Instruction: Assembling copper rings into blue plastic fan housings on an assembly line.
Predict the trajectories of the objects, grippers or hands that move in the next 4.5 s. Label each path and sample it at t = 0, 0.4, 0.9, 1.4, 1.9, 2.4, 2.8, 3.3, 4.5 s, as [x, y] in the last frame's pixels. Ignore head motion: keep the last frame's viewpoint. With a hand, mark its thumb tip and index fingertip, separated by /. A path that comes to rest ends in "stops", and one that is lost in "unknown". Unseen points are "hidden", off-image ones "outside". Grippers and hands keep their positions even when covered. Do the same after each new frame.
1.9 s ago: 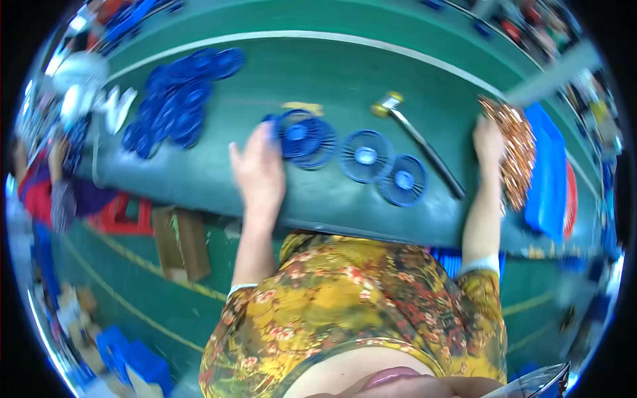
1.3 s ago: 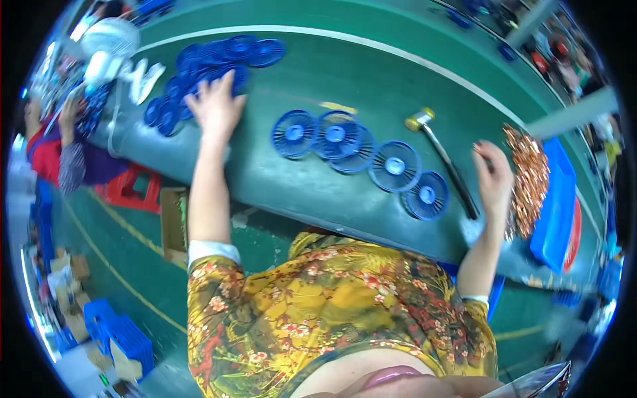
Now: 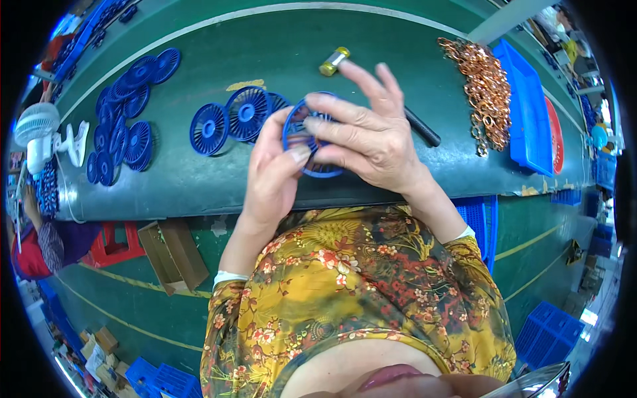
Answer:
yellow-faced mallet: [378, 95] [378, 95] [378, 95] [378, 95] [378, 95] [378, 95] [378, 95] [378, 95] [395, 96]
blue fan grille: [317, 135] [318, 157] [236, 140] [183, 149] [178, 152] stops
blue fan grille: [138, 142] [138, 142] [138, 142] [138, 142] [129, 141] [122, 132] [318, 116] [319, 116] [420, 182]
copper ring: [317, 137] [324, 156] [236, 140] hidden hidden hidden hidden hidden hidden
copper ring: hidden hidden hidden hidden [393, 78] [383, 84] [337, 115] [330, 119] hidden
left hand: [306, 148]/[300, 110] [321, 166]/[308, 131] [245, 152]/[222, 134] [184, 147]/[159, 140] [139, 135]/[127, 122] [112, 137]/[109, 128] [305, 140]/[320, 105] [309, 135]/[297, 107] [400, 191]/[426, 178]
right hand: [323, 154]/[315, 124] [334, 161]/[313, 128] [370, 69]/[371, 52] [430, 48]/[439, 54] [395, 86]/[398, 81] [381, 102]/[379, 91] [334, 138]/[339, 129] [331, 133]/[337, 129] [423, 129]/[425, 108]

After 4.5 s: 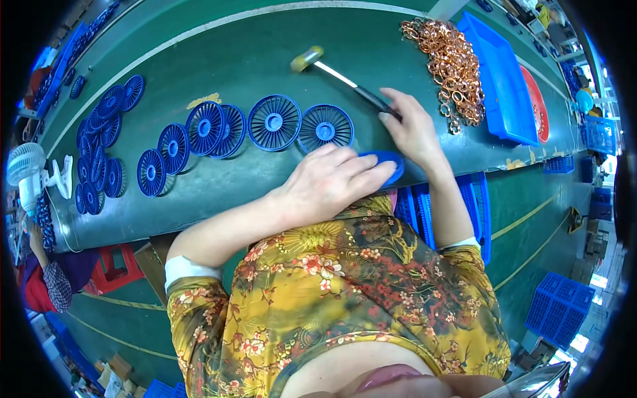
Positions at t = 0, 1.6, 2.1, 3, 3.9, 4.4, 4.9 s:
yellow-faced mallet: [353, 87] [471, 143] [414, 177] [378, 169] [350, 146] [372, 130] [376, 145]
blue fan grille: [325, 130] [325, 130] [327, 134] [370, 82] stops
blue fan grille: [205, 127] [205, 127] [205, 127] [205, 127] [205, 127] [271, 130] [289, 138]
blue fan grille: [381, 169] [407, 111] stops
left hand: [364, 182]/[388, 164] [402, 134]/[396, 72] [324, 162]/[342, 87] [281, 158]/[288, 79] [297, 156]/[287, 79] [289, 156]/[271, 91] [313, 163]/[273, 89]
right hand: [386, 115]/[386, 94] [464, 194]/[470, 168] [436, 209]/[434, 185] [409, 199]/[400, 173] [393, 172]/[381, 151] [408, 167]/[400, 145] [400, 182]/[390, 158]

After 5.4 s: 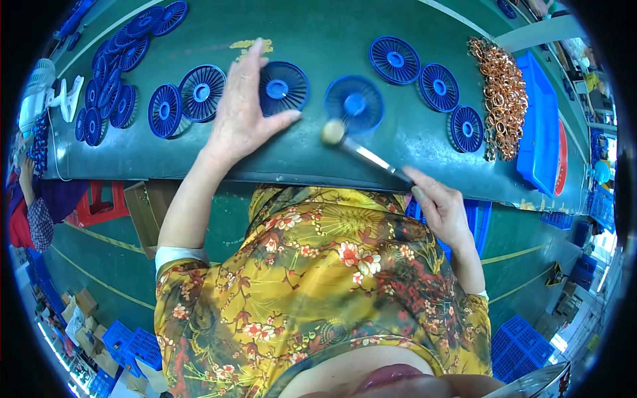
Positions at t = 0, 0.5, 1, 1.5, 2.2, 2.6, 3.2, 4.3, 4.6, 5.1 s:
yellow-faced mallet: [380, 163] [359, 127] [332, 172] [301, 121] [262, 95] [231, 103] [444, 125] [434, 35] [436, 72] [444, 85]
blue fan grille: [278, 90] [305, 107] [341, 48] [341, 48] [341, 48] [341, 48] [341, 48] hidden hidden hidden
blue fan grille: [202, 93] [202, 93] [202, 93] [251, 108] [289, 88] [289, 88] [289, 88] hidden hidden hidden
blue fan grille: [165, 110] [165, 110] [165, 110] [165, 110] [208, 119] [213, 121] [295, 138] hidden hidden hidden
blue fan grille: hidden hidden hidden hidden hidden hidden [154, 2] [165, 21] [231, 36] outside
blue fan grille: [169, 18] [169, 18] [169, 18] [169, 18] [169, 18] [169, 18] [169, 18] [169, 18] [245, 16] [243, 16]
blue fan grille: hidden hidden hidden hidden hidden hidden hidden [146, 44] [194, 45] [194, 50]
blue fan grille: hidden hidden hidden hidden hidden hidden hidden [154, 70] [184, 94] [172, 86]
left hand: [293, 115]/[261, 42] [318, 134]/[282, 54] [236, 114]/[197, 55] [271, 128]/[225, 63] [227, 137]/[170, 88] [231, 136]/[166, 89] [291, 179]/[313, 132] [180, 9]/[159, 14] [231, 34]/[218, 10] [511, 380]/[572, 344]
right hand: [419, 192]/[411, 170] [412, 168]/[404, 138] [396, 182]/[384, 164] [372, 151]/[357, 122] [360, 130]/[341, 101] [320, 135]/[297, 106] [445, 161]/[463, 163] [441, 69]/[452, 74] [448, 117]/[462, 115] [478, 71]/[487, 77]

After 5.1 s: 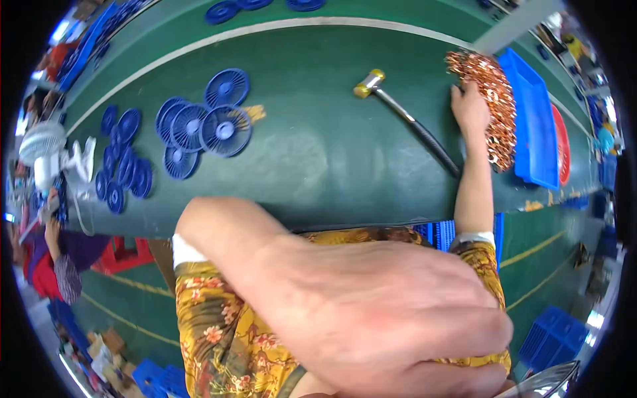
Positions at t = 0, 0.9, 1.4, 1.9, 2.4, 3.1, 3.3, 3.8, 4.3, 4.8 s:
blue fan grille: [226, 130] [226, 136] [328, 149] [352, 148] [362, 185] [361, 162] stops
blue fan grille: [227, 90] [227, 90] [227, 90] [227, 90] [227, 90] [235, 94] [237, 95] [320, 128] [356, 143] [351, 168]
copper ring: hidden [416, 113] [365, 163] [352, 149] [363, 190] hidden hidden hidden hidden hidden
copper ring: hidden hidden hidden hidden hidden hidden hidden [428, 138] [365, 150] [356, 173]
left hand: [431, 387]/[496, 366] [248, 144]/[234, 113] [282, 129]/[313, 129] [336, 148]/[334, 126] [361, 183]/[355, 154] [271, 83]/[242, 59] [257, 99]/[219, 65] [295, 107]/[300, 120] [342, 154]/[335, 143] [349, 169]/[345, 141]
right hand: [453, 86]/[464, 89] [412, 129]/[411, 118] [361, 176]/[369, 170] [354, 157]/[360, 154] [379, 186]/[370, 167] [460, 105]/[467, 112] [447, 118]/[454, 115] [423, 151]/[431, 149] [363, 164]/[368, 158] [359, 187]/[364, 163]

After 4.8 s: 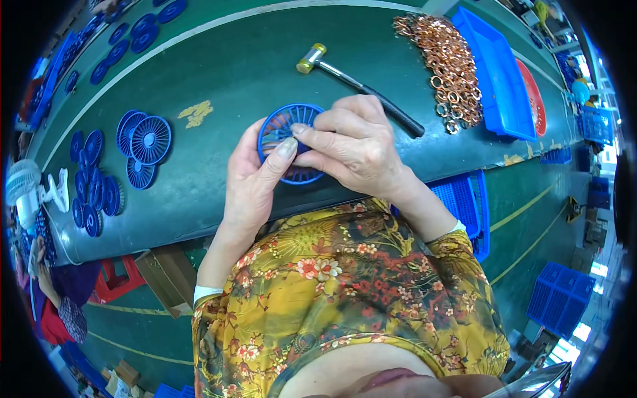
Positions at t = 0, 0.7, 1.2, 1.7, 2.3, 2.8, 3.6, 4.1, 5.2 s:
blue fan grille: [295, 143] [245, 130] stops
blue fan grille: [150, 139] [150, 139] [176, 145] [276, 121] [324, 158] [379, 123] [375, 129] stops
blue fan grille: [134, 133] [134, 133] [134, 133] [134, 133] [134, 133] [134, 133] [134, 155] [249, 136] [265, 156]
copper ring: hidden hidden [353, 94] [288, 125] [326, 162] hidden hidden hidden hidden
copper ring: hidden hidden hidden hidden hidden hidden [372, 94] [279, 145] [273, 161]
left hand: [287, 142]/[283, 117] [215, 129]/[173, 112] [180, 143]/[172, 146] [268, 136]/[263, 122] [325, 158]/[317, 129] [379, 154]/[394, 136] [138, 149]/[105, 151] [213, 131]/[228, 125] [265, 157]/[255, 129]
right hand: [305, 160]/[303, 132] [431, 78]/[435, 79] [350, 107]/[356, 103] [298, 142]/[295, 133] [337, 171]/[325, 153] [438, 91]/[442, 95] [369, 108]/[376, 101] [289, 155]/[291, 152] [273, 175]/[273, 153]

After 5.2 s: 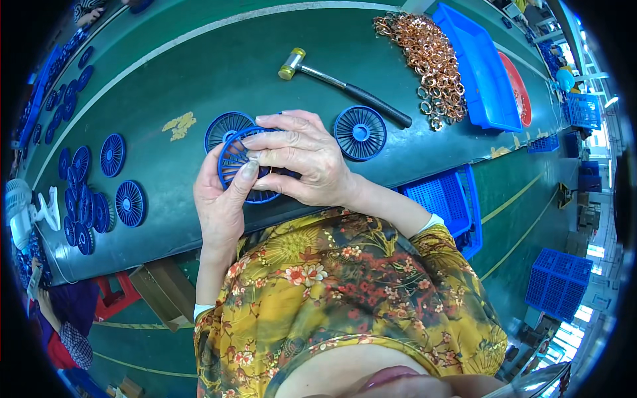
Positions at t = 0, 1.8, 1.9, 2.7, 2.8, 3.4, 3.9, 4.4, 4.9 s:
blue fan grille: [251, 165] [268, 175] [268, 173] [271, 161] [270, 159] [263, 156] [263, 164] [236, 176] [188, 165]
copper ring: [259, 169] [274, 177] [275, 176] [282, 163] [284, 159] [267, 159] [266, 166] [239, 179] hidden
left hand: [250, 166]/[239, 138] [269, 177]/[257, 144] [269, 177]/[256, 145] [238, 159]/[247, 141] [236, 159]/[247, 143] [260, 175]/[244, 163] [262, 189]/[243, 144] [232, 181]/[213, 152] [191, 173]/[174, 157]
right hand: [260, 184]/[258, 162] [282, 188]/[269, 165] [284, 185]/[269, 157] [283, 177]/[289, 169] [286, 174]/[292, 167] [274, 172]/[273, 165] [279, 185]/[269, 161] [333, 139]/[336, 109] [407, 82]/[410, 85]

